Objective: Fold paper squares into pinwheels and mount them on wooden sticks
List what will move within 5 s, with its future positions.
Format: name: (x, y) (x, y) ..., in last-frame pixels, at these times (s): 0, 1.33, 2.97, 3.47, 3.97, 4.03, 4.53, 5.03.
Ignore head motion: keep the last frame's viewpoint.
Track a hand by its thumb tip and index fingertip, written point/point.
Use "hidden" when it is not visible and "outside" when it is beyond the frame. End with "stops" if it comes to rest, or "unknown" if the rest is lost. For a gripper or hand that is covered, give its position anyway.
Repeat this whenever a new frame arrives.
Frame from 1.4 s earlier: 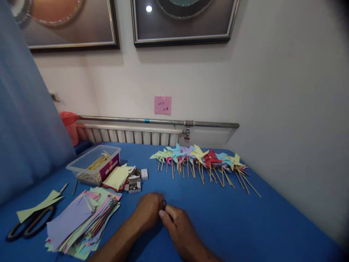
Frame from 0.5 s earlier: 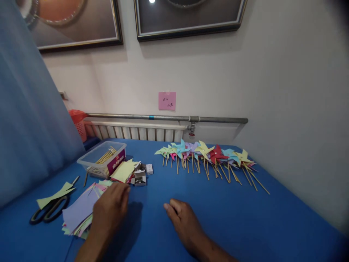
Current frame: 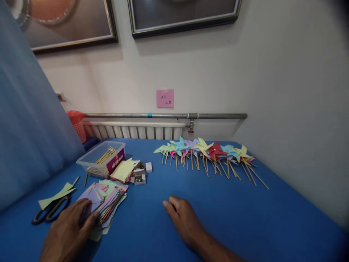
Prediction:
stack of colored paper squares: (95, 199) (96, 195) (65, 180) (81, 191) (95, 201) stops
left hand: (93, 209)/(91, 202) (90, 204)/(96, 197) (63, 190)/(61, 187) unknown

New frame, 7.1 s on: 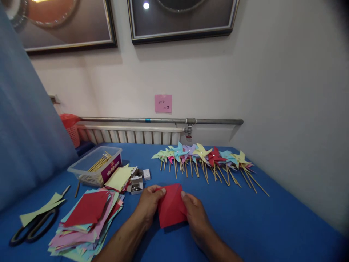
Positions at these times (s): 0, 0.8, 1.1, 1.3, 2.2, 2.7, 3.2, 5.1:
left hand: (171, 188)/(165, 193) (170, 188)/(164, 193) (172, 193)/(166, 196) (172, 189)/(165, 196) (168, 185)/(161, 193) (175, 193)/(171, 194) (172, 188)/(170, 194) (169, 189)/(163, 186)
right hand: (180, 189)/(172, 195) (173, 195)/(171, 200) (177, 191)/(178, 198) (178, 190)/(181, 198) (180, 188)/(182, 198) (180, 188)/(181, 198) (174, 196)/(170, 194) unknown

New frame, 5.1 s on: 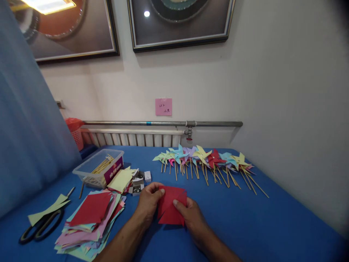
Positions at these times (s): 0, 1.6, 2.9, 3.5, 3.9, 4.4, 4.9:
red paper square: (172, 205) (173, 203) (178, 203) (178, 202) (177, 199) (176, 201) (175, 201)
left hand: (170, 190)/(164, 187) (170, 189)/(165, 192) (169, 196)/(174, 200) (170, 197)/(173, 201) (167, 192)/(170, 192) (174, 198)/(169, 201) (175, 198)/(168, 201)

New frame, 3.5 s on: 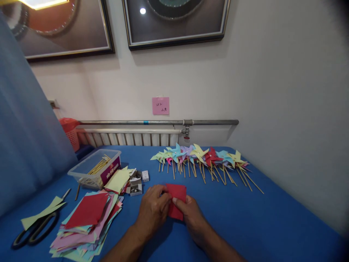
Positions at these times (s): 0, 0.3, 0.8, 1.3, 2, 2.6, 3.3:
red paper square: (175, 201) (175, 198) (173, 199) (173, 200) (172, 202) (172, 201) (169, 211)
left hand: (167, 196)/(171, 200) (165, 191)/(167, 191) (171, 196)/(166, 200) (172, 196)/(165, 200) (169, 193)/(162, 200) (173, 199)/(165, 201) (165, 200)/(162, 192)
right hand: (171, 196)/(167, 195) (172, 194)/(170, 193) (170, 197)/(168, 197) (170, 197)/(167, 196) (169, 198)/(166, 196) (170, 197)/(167, 197) (167, 207)/(164, 209)

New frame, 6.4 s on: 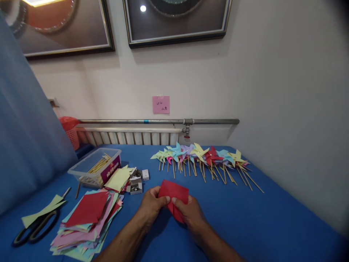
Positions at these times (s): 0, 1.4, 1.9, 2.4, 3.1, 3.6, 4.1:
left hand: (175, 199)/(169, 196) (166, 189)/(164, 191) (167, 195)/(172, 199) (170, 199)/(174, 203) (167, 197)/(173, 203) (168, 197)/(172, 205) (168, 197)/(173, 202)

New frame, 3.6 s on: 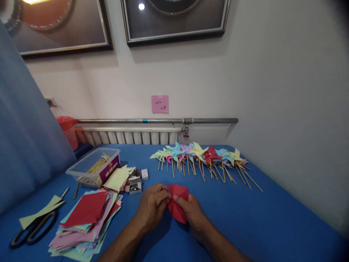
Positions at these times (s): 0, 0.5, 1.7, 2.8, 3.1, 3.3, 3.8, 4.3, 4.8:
left hand: (167, 196)/(172, 204) (167, 197)/(172, 201) (170, 188)/(163, 196) (166, 195)/(169, 198) (170, 194)/(169, 195) (172, 192)/(169, 195) (170, 195)/(170, 190) (171, 198)/(166, 199) (171, 203)/(164, 204)
right hand: (172, 195)/(172, 200) (171, 194)/(170, 198) (170, 195)/(170, 200) (174, 192)/(173, 199) (174, 191)/(171, 197) (173, 191)/(171, 196) (174, 190)/(174, 196) (169, 197)/(171, 205) (168, 202)/(167, 206)

